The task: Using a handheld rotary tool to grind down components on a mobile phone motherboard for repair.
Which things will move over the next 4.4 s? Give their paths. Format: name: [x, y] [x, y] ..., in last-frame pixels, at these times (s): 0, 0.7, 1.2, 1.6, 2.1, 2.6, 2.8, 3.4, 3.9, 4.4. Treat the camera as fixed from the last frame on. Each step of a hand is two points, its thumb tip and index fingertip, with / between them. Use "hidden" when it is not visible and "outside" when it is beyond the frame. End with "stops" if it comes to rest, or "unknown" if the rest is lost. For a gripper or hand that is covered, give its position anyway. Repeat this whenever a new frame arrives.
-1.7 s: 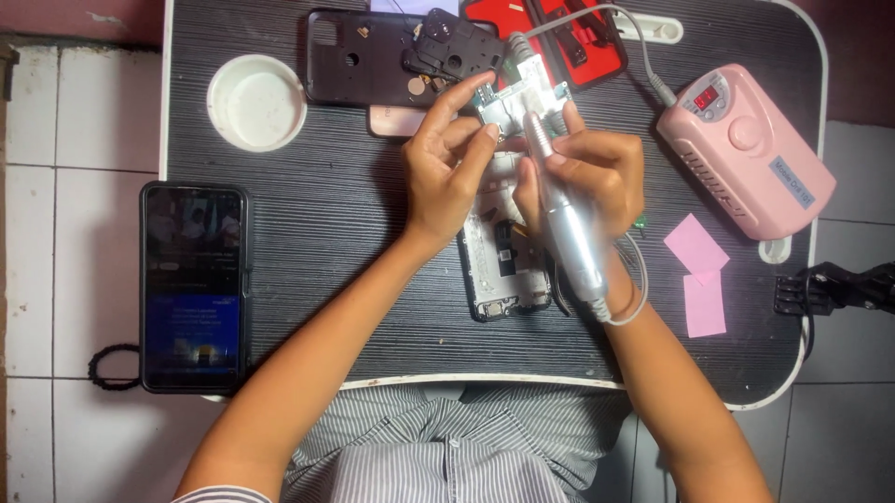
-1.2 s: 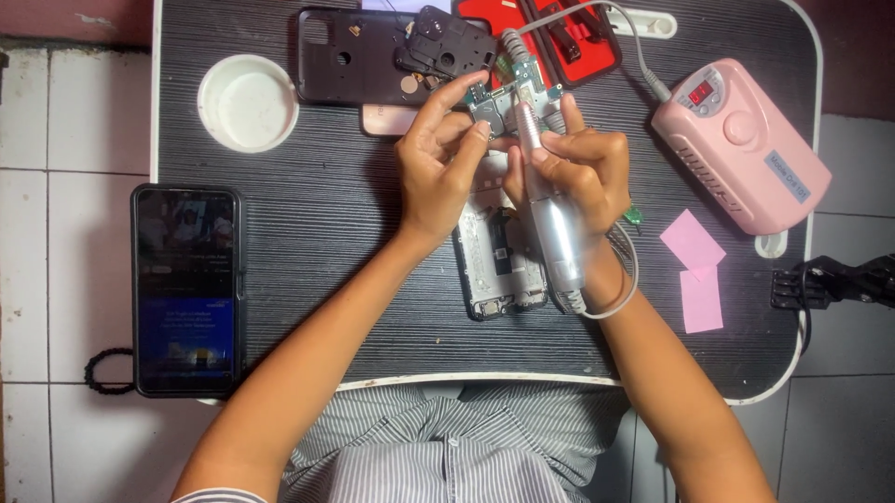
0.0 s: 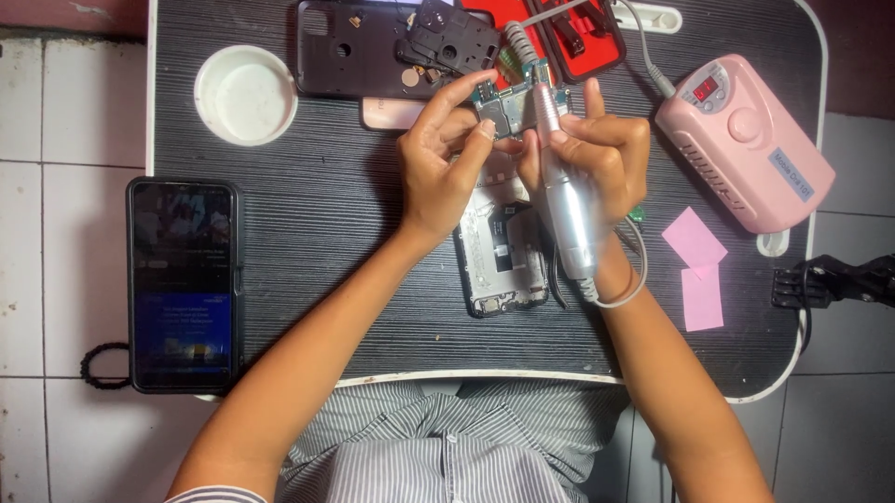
phone motherboard: [517, 105] [503, 84] [504, 83] [503, 77] [506, 79] [503, 78] [505, 81] [513, 80] [511, 81] [530, 110]
silver rotary tool handpiece: [565, 200] [583, 203] [578, 200] [576, 206] [558, 206] [556, 206] [567, 200] [555, 210] [567, 211] [585, 238]
left hand: [487, 122]/[491, 76] [473, 107]/[468, 57] [474, 107]/[468, 58] [470, 103]/[464, 56] [473, 107]/[467, 58] [471, 107]/[465, 56] [474, 108]/[465, 55] [474, 110]/[474, 59] [475, 108]/[472, 53] [500, 129]/[509, 82]
right hand: [525, 130]/[558, 142] [558, 130]/[578, 143] [547, 125]/[571, 138] [542, 137]/[568, 147] [515, 143]/[546, 148] [513, 144]/[544, 150] [524, 131]/[555, 140] [503, 153]/[536, 152] [516, 144]/[544, 143] [531, 140]/[551, 162]

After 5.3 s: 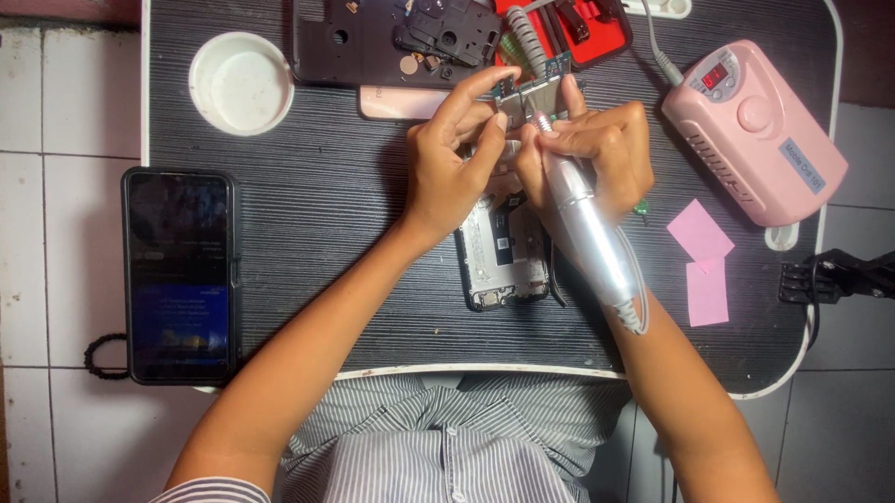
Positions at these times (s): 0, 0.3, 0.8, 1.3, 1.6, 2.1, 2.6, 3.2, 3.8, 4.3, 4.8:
phone motherboard: [531, 98] [530, 97] [530, 97] [529, 99] [530, 98] [529, 98] [529, 99] [524, 88] [495, 70] [500, 69] [515, 77]
left hand: [504, 117]/[513, 72] [501, 117]/[513, 72] [502, 116]/[514, 72] [502, 115]/[513, 71] [501, 116]/[513, 73] [499, 115]/[513, 71] [499, 116]/[513, 73] [498, 116]/[486, 88] [493, 102]/[459, 70] [494, 107]/[481, 74] [504, 113]/[505, 100]
right hand: [528, 123]/[550, 144] [527, 122]/[546, 143] [525, 121]/[547, 142] [526, 122]/[546, 144] [524, 123]/[545, 142] [524, 124]/[545, 143] [525, 123]/[546, 144] [561, 118]/[575, 138] [531, 137]/[550, 150] [524, 138]/[543, 151] [516, 132]/[539, 147]

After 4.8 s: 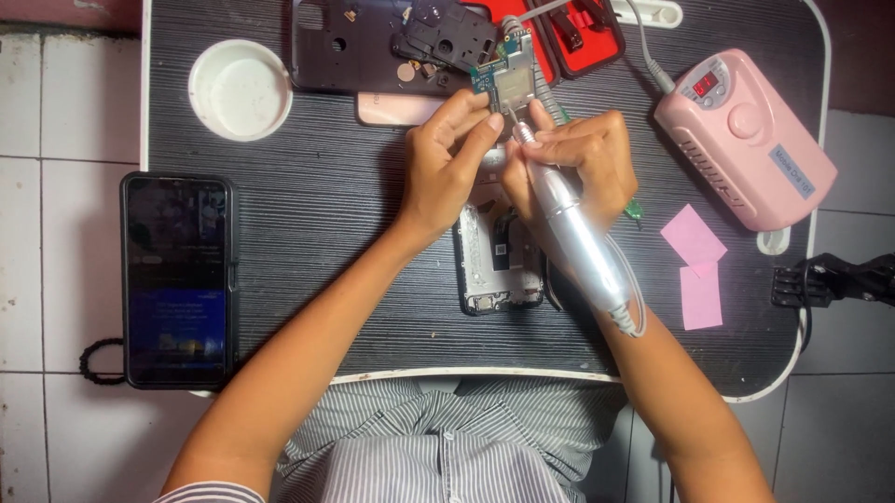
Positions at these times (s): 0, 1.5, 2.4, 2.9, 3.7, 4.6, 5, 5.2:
phone motherboard: [509, 84] [511, 86] [511, 87] [512, 85] [510, 91] [513, 89] [525, 107] [525, 109]
silver rotary tool handpiece: [575, 229] [571, 228] [570, 228] [571, 227] [592, 228] [590, 226] [603, 222] [603, 222]
left hand: [498, 119]/[500, 106] [496, 118]/[504, 106] [496, 120]/[504, 109] [496, 117]/[502, 104] [494, 121]/[505, 106] [498, 121]/[503, 105] [508, 136]/[511, 119] [509, 136]/[513, 120]
right hand: [511, 138]/[533, 152] [505, 131]/[524, 139] [502, 131]/[521, 139] [506, 131]/[522, 138] [534, 128]/[547, 146] [531, 133]/[543, 148] [548, 119]/[562, 141] [549, 121]/[563, 142]

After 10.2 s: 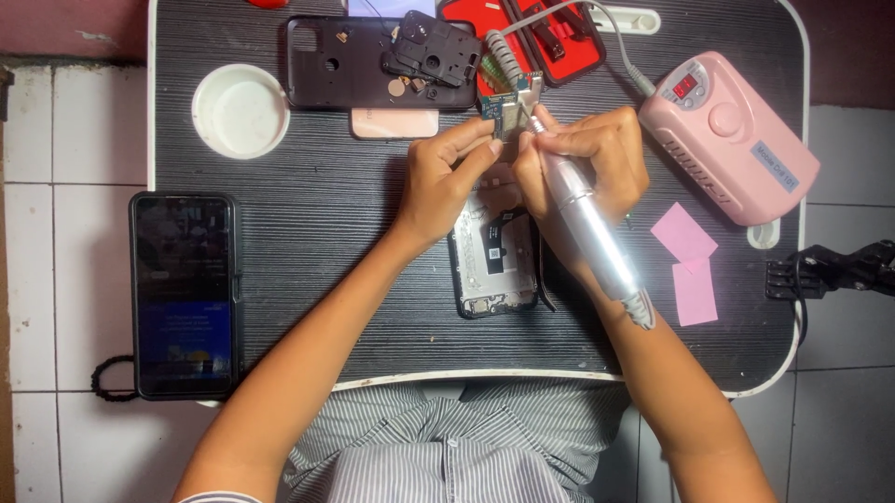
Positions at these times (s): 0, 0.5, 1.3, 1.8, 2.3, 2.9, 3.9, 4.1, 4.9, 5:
silver rotary tool handpiece: [587, 221] [587, 222] [570, 237] [560, 233] [558, 232] [559, 232] [571, 234] [571, 233] [590, 223] [591, 223]
right hand: [531, 127]/[545, 146] [529, 127]/[543, 146] [506, 146]/[521, 163] [498, 146]/[512, 157] [496, 146]/[512, 154] [496, 146]/[512, 155] [520, 144]/[528, 160] [519, 141]/[528, 158] [546, 127]/[553, 150] [542, 126]/[553, 148]

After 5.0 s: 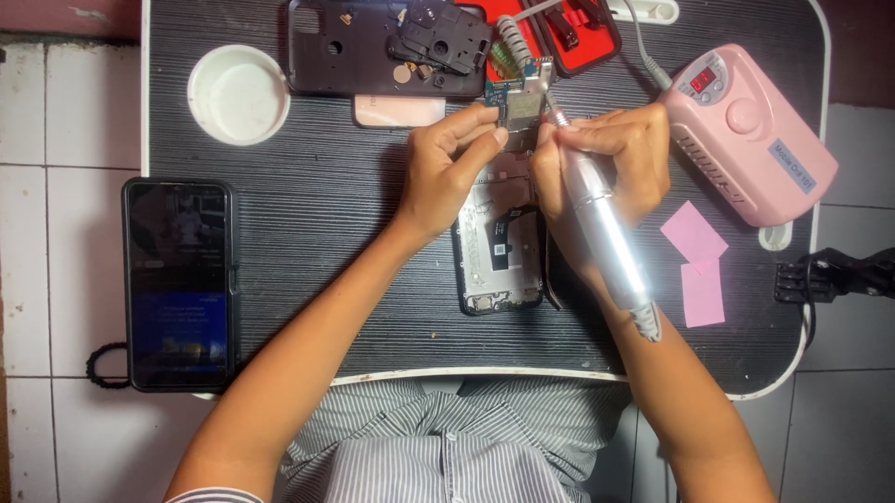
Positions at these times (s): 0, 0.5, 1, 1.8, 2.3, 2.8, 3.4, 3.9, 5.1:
phone motherboard: [519, 105] [530, 117] [530, 125] [533, 123] [532, 123] [533, 122] [535, 119] [500, 82] [502, 87]
silver rotary tool handpiece: [604, 222] [617, 221] [618, 218] [622, 224] [622, 222] [623, 220] [628, 218] [579, 232] [651, 206]
left hand: [499, 132]/[506, 116] [508, 141]/[518, 130] [512, 150]/[515, 130] [514, 150]/[515, 128] [514, 150]/[516, 130] [514, 152]/[515, 130] [512, 147]/[518, 127] [479, 112]/[484, 87] [483, 114]/[489, 90]
right hand: [556, 119]/[567, 143] [572, 115]/[583, 141] [556, 113]/[580, 132] [570, 120]/[588, 138] [570, 115]/[587, 135] [569, 113]/[587, 131] [578, 112]/[593, 132] [517, 140]/[538, 154] [580, 119]/[616, 119]

